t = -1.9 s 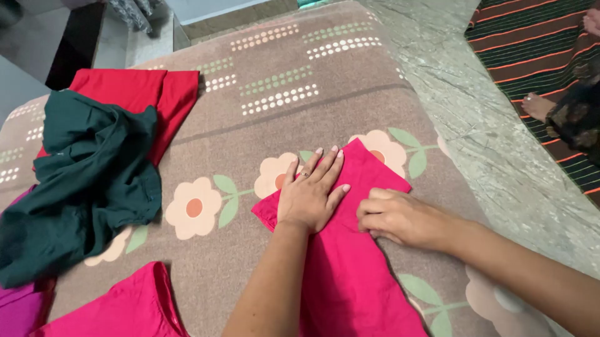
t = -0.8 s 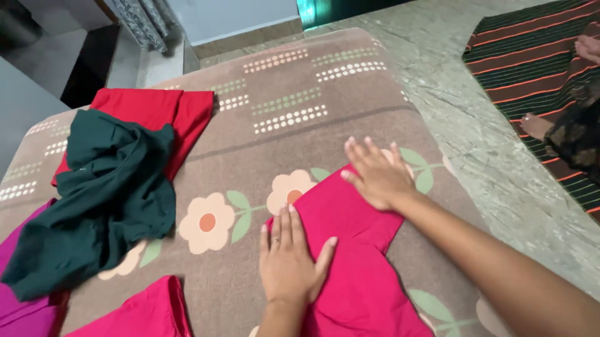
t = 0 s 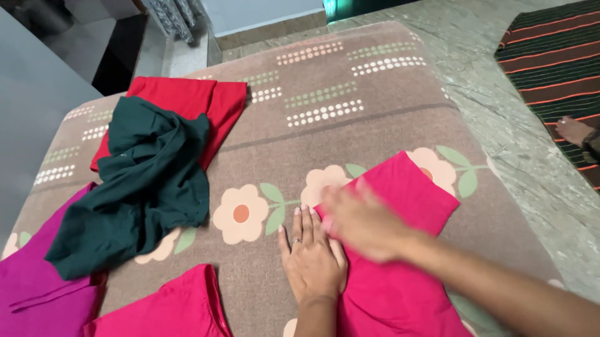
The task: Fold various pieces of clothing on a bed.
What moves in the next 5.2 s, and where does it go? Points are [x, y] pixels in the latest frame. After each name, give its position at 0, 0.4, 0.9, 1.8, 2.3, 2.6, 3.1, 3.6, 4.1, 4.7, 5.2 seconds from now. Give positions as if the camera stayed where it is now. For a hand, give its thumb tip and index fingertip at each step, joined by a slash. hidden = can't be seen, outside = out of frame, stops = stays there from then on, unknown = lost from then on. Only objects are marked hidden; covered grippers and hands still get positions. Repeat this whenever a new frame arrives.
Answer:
bright pink short-sleeved blouse: [380, 276] [380, 276] [380, 276] [375, 272] [378, 277] [378, 281] [388, 278] [393, 284] [396, 284] [375, 294] [375, 294]
left hand: [330, 237]/[310, 210] [331, 238]/[311, 211] [330, 236]/[311, 211] [326, 238]/[313, 209] [397, 217]/[398, 185] [396, 215]/[398, 185] [394, 214]/[398, 184] [400, 220]/[395, 184] [395, 213]/[396, 183] [334, 249]/[315, 215] [334, 247]/[308, 211]
right hand: [337, 209]/[336, 176] [362, 164]/[367, 125] [384, 157]/[386, 121] [438, 201]/[446, 192] [425, 213]/[441, 200] [431, 207]/[441, 200] [447, 198]/[450, 189] [431, 261]/[420, 252] [433, 262]/[424, 257] [399, 185]/[412, 153] [354, 184]/[358, 151]

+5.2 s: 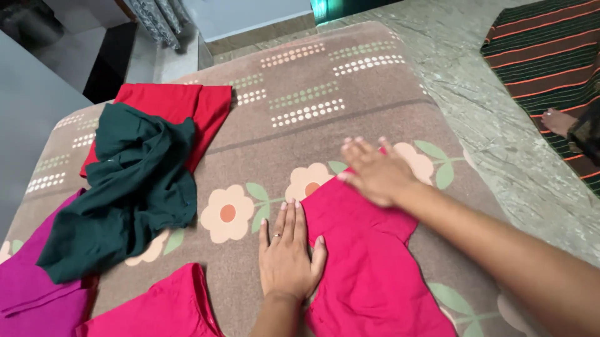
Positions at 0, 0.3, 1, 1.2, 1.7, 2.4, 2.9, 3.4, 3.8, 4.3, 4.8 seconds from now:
bright pink short-sleeved blouse: [354, 271] [354, 271] [354, 271] [354, 271] outside outside outside outside outside outside outside
left hand: [320, 238]/[294, 204] [321, 239]/[294, 204] [317, 239]/[298, 204] [288, 230]/[270, 206] outside/[331, 336] outside/[379, 329] outside outside outside outside/[351, 290] [349, 331]/[309, 298]
right hand: [340, 176]/[343, 144] [336, 196]/[337, 162] [430, 286]/[413, 234] outside [434, 309]/[429, 296] outside outside outside outside/[389, 319] outside/[383, 317] outside

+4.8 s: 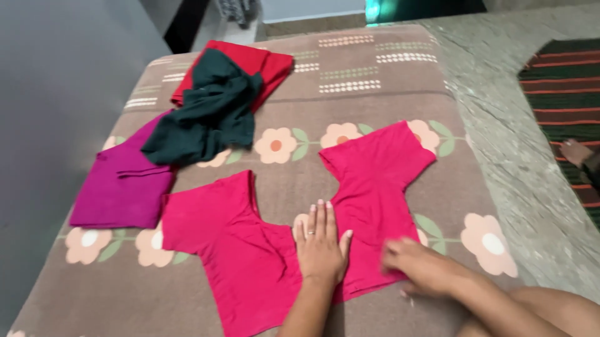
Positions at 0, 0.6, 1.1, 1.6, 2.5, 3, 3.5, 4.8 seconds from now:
bright pink short-sleeved blouse: [300, 245] [300, 245] [300, 245] [300, 245] [293, 251] [289, 245] [285, 249] [323, 217]
left hand: [349, 231]/[326, 204] [262, 280]/[241, 255] [262, 288]/[251, 254] [241, 307]/[251, 282] [322, 235]/[319, 243] [304, 230]/[301, 225] [288, 242]/[279, 226] [319, 150]/[311, 154]
right hand: [405, 293]/[382, 271] [296, 283]/[284, 264] [308, 276]/[305, 251] [333, 280]/[331, 262] [336, 271]/[338, 257] [330, 304]/[324, 285] [333, 322]/[317, 302] [388, 126]/[395, 123]

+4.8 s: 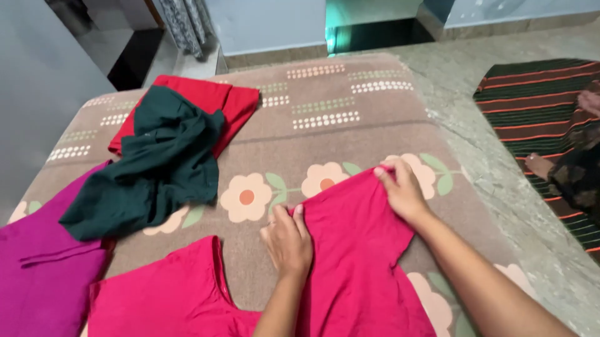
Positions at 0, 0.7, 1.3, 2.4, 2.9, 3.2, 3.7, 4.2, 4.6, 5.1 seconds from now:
bright pink short-sleeved blouse: [314, 290] [306, 307] [301, 324] [321, 336] [320, 335] outside outside outside outside outside
left hand: [301, 209]/[291, 214] [313, 212]/[307, 217] [317, 255]/[296, 243] [334, 257]/[325, 250] [351, 300]/[334, 288] [341, 326]/[326, 286] [337, 314]/[325, 299] [339, 304]/[328, 298] [340, 316]/[327, 307] outside
right hand: [377, 171]/[384, 166] [377, 159]/[390, 146] [367, 277]/[369, 275] outside outside outside outside [359, 288]/[349, 273] [360, 286]/[350, 270] [364, 281]/[350, 261]

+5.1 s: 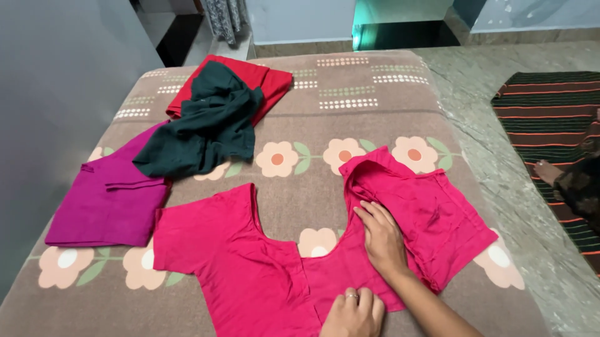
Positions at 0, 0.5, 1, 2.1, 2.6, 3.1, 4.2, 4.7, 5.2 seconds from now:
bright pink short-sleeved blouse: [323, 270] [322, 270] [325, 260] [324, 257] [324, 257] [324, 257] [320, 275] [319, 273] [316, 272]
left hand: [375, 311]/[368, 300] [386, 267]/[365, 229] [355, 210]/[342, 187] [339, 201]/[335, 179] [344, 196]/[334, 176] [350, 208]/[342, 185] [351, 244]/[336, 227] [348, 209]/[341, 185] [340, 202]/[340, 182]
right hand: [368, 226]/[358, 208] [383, 227]/[365, 202] [384, 219]/[385, 189] [386, 227]/[381, 194] [377, 227]/[362, 208] [379, 232]/[362, 210] [379, 229]/[361, 210] [378, 230]/[361, 209] [377, 235]/[361, 212]

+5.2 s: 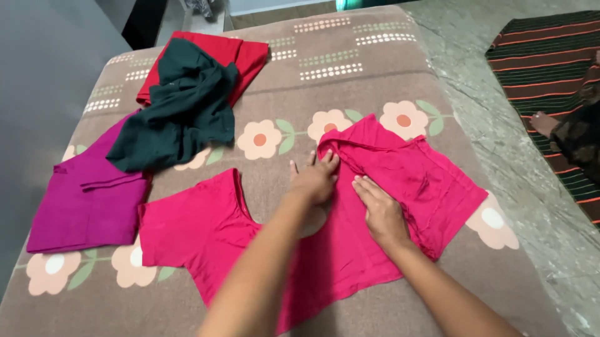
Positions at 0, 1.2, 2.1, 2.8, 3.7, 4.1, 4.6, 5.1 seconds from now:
bright pink short-sleeved blouse: [314, 245] [317, 253] [317, 249] [306, 243] [287, 241] [284, 234] [288, 235] [302, 223]
left hand: [332, 173]/[331, 152] [327, 235]/[315, 227] [365, 251]/[351, 214] [368, 246]/[363, 211] [302, 222]/[291, 208] [300, 218]/[291, 196] [346, 226]/[335, 195] [311, 144]/[288, 142]
right hand: [372, 202]/[354, 181] [355, 301]/[342, 285] [359, 254]/[370, 217] [432, 182]/[458, 163] [336, 291]/[318, 249] [338, 292]/[330, 271] [411, 267]/[401, 257] [382, 146]/[385, 137]

